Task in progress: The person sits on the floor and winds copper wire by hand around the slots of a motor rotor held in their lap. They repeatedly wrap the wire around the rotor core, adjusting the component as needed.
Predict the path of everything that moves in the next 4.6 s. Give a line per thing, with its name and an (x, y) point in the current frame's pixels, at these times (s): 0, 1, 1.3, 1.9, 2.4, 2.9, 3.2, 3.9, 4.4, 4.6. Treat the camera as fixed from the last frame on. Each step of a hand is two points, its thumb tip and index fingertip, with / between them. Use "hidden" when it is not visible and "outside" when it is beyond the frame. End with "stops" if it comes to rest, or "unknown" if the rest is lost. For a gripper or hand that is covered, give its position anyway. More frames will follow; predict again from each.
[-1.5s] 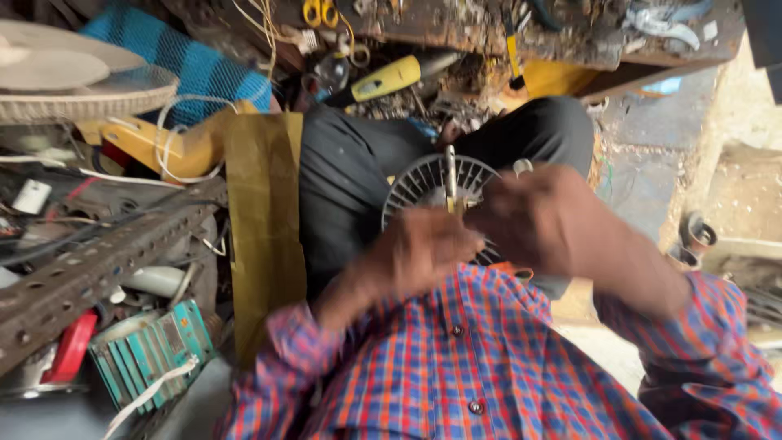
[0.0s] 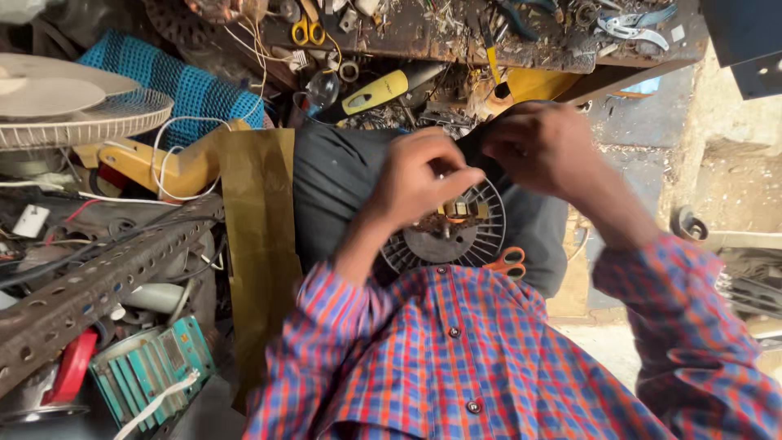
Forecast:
left hand: (469, 180)/(454, 174) (436, 238)/(428, 240) (466, 192)/(455, 181) (475, 179)/(461, 166) (454, 175)/(441, 175) (436, 226)/(428, 224) (461, 188)/(459, 176) (441, 176)/(439, 170) (471, 181)/(461, 172) (438, 235)/(430, 237)
right hand: (488, 164)/(485, 158) (466, 203)/(455, 191) (494, 195)/(488, 190) (507, 199)/(494, 198) (475, 167)/(470, 158) (461, 186)/(454, 180) (492, 260)/(476, 251) (484, 263)/(469, 258) (500, 227)/(483, 220) (469, 207)/(457, 194)

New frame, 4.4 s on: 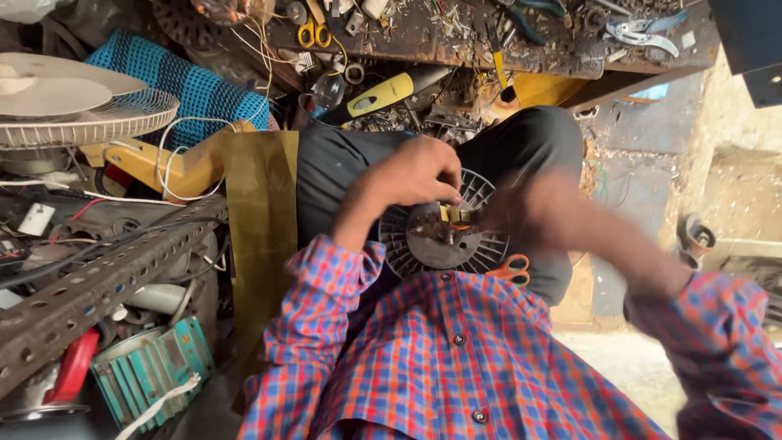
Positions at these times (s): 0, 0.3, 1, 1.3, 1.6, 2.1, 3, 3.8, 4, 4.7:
motor rotor with steel shaft: (448, 216) (447, 216) (458, 217) (457, 219) (448, 215) (421, 222) (445, 203) (433, 217) (431, 216) (439, 220)
thin copper wire: (461, 227) (460, 228) (462, 227) (461, 231) (461, 227) hidden hidden hidden hidden (440, 231)
left hand: (476, 187)/(466, 178) (443, 241)/(434, 243) (463, 186)/(454, 182) (460, 209)/(460, 201) (426, 222)/(417, 214) (402, 220)/(401, 218) (433, 210)/(437, 203) (421, 223)/(422, 216) (420, 227)/(420, 219) (436, 233)/(437, 214)
right hand: (505, 234)/(488, 226) (474, 213)/(462, 200) (486, 161)/(485, 156) (479, 267)/(482, 262) (472, 174)/(467, 155) (442, 250)/(451, 235) (454, 213)/(461, 203) (453, 231)/(458, 223) (452, 235)/(454, 225) (442, 201)/(435, 199)

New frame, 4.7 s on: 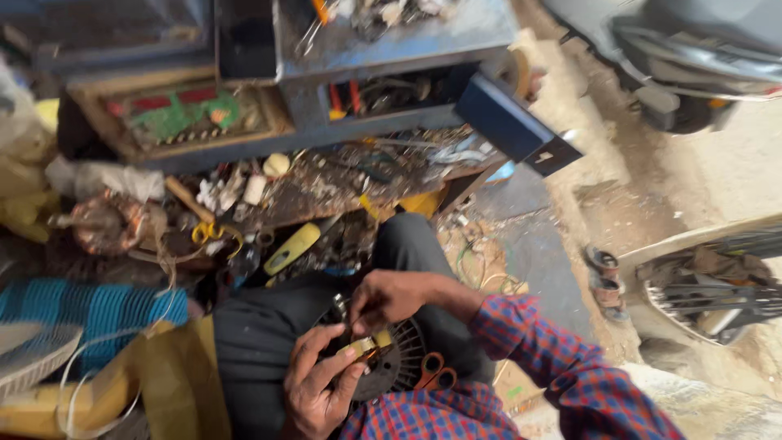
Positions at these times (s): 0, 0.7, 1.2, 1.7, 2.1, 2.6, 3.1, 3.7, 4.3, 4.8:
motor rotor with steel shaft: (362, 347) (350, 345) (351, 343) (357, 337) (362, 337) (364, 335) (354, 341) (346, 358) (344, 350) (342, 350)
left hand: (360, 361)/(353, 344) (379, 373)/(373, 364) (347, 305)/(341, 303) (369, 306)/(362, 299) (350, 304)/(343, 305) (352, 351)/(344, 357) (361, 364)/(359, 369) (355, 393)/(349, 383) (331, 358)/(330, 354) (332, 364)/(325, 352)
right hand: (361, 329)/(356, 329) (387, 336)/(375, 319) (415, 369)/(397, 370) (421, 351)/(403, 351) (369, 272)/(365, 268) (364, 303)/(355, 300) (379, 323)/(363, 320) (353, 369)/(349, 361) (337, 320)/(335, 308) (338, 318)/(338, 309)

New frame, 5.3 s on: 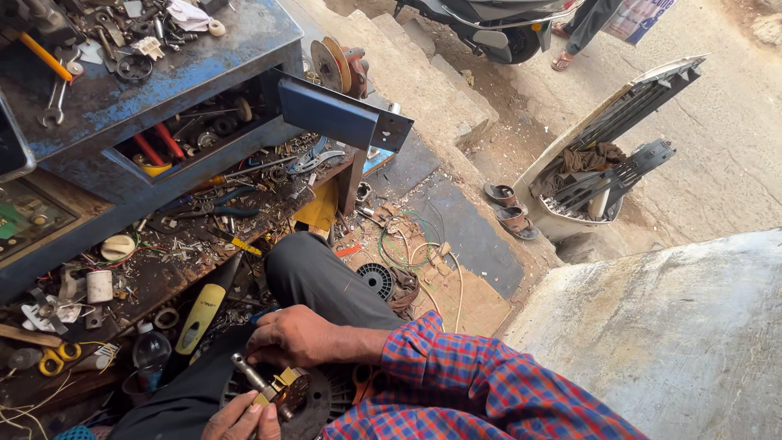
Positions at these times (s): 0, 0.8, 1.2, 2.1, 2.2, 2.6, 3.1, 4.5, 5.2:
left hand: (273, 402)/(260, 396) (247, 388)/(236, 386) (265, 369)/(260, 371) (247, 439)/outside outside (229, 374)/(230, 370) (219, 380)/(229, 376) (226, 370)/(237, 365) (225, 373)/(237, 366)
right hand: (254, 364)/(252, 354) (252, 360)/(251, 351) (288, 373)/(286, 361) (246, 370)/(252, 363) (244, 377)/(244, 364) (249, 362)/(251, 350) stops

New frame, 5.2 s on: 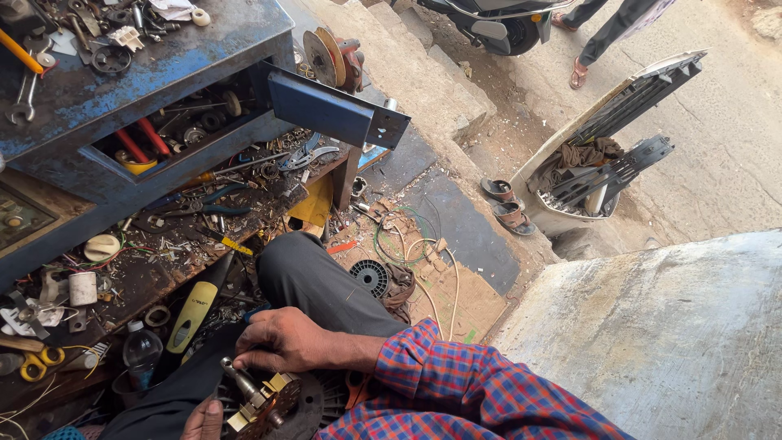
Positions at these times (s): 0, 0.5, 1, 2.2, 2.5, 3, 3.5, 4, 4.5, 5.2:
motor rotor with steel shaft: (259, 402) (258, 399) (262, 394) (262, 382) (262, 387) (271, 379) (257, 394) (259, 392) stops
thin copper wire: (276, 405) (276, 402) (278, 397) hidden hidden hidden (275, 396) (277, 395) (280, 390) (280, 389)
left hand: (216, 375)/(228, 367) (216, 376)/(230, 369) (214, 376)/(214, 369) (263, 389)/(251, 379) (279, 398)/(255, 371) (277, 386)/(274, 372) (160, 377)/(127, 323) (239, 401)/(232, 393) (270, 407)/(271, 404) (262, 395)/(250, 390)

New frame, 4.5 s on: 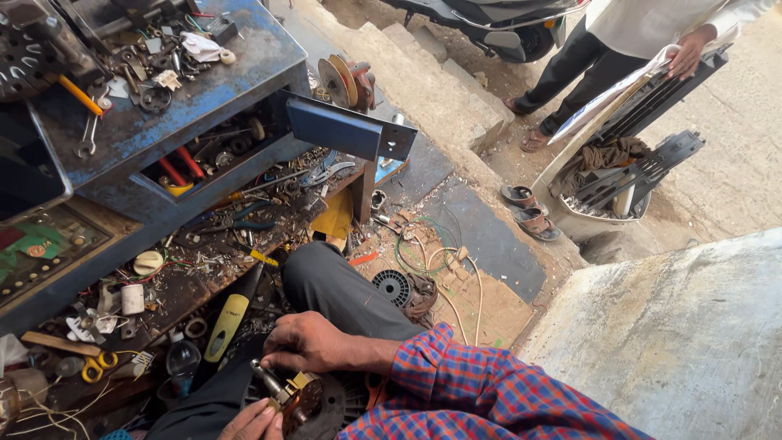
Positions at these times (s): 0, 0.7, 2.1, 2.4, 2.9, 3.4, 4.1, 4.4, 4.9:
thin copper wire: (304, 395) (305, 393) (306, 394) (306, 395) (307, 395) (287, 392) (284, 402) (308, 388) (282, 406)
left hand: (295, 411)/(296, 408) (289, 400)/(277, 395) (293, 404)/(276, 402) (291, 402)/(273, 400) (293, 403)/(275, 400) (289, 401)/(279, 375) (306, 411)/(296, 417) (270, 369)/(263, 373) (286, 418)/(275, 407)
right hand: (263, 368)/(266, 356) (263, 368)/(266, 356) (266, 367)/(269, 356) (265, 367)/(267, 357) (267, 366)/(270, 355) (274, 362)/(275, 347) (257, 363)/(254, 361) (285, 314)/(281, 310) (309, 410)/(293, 407)

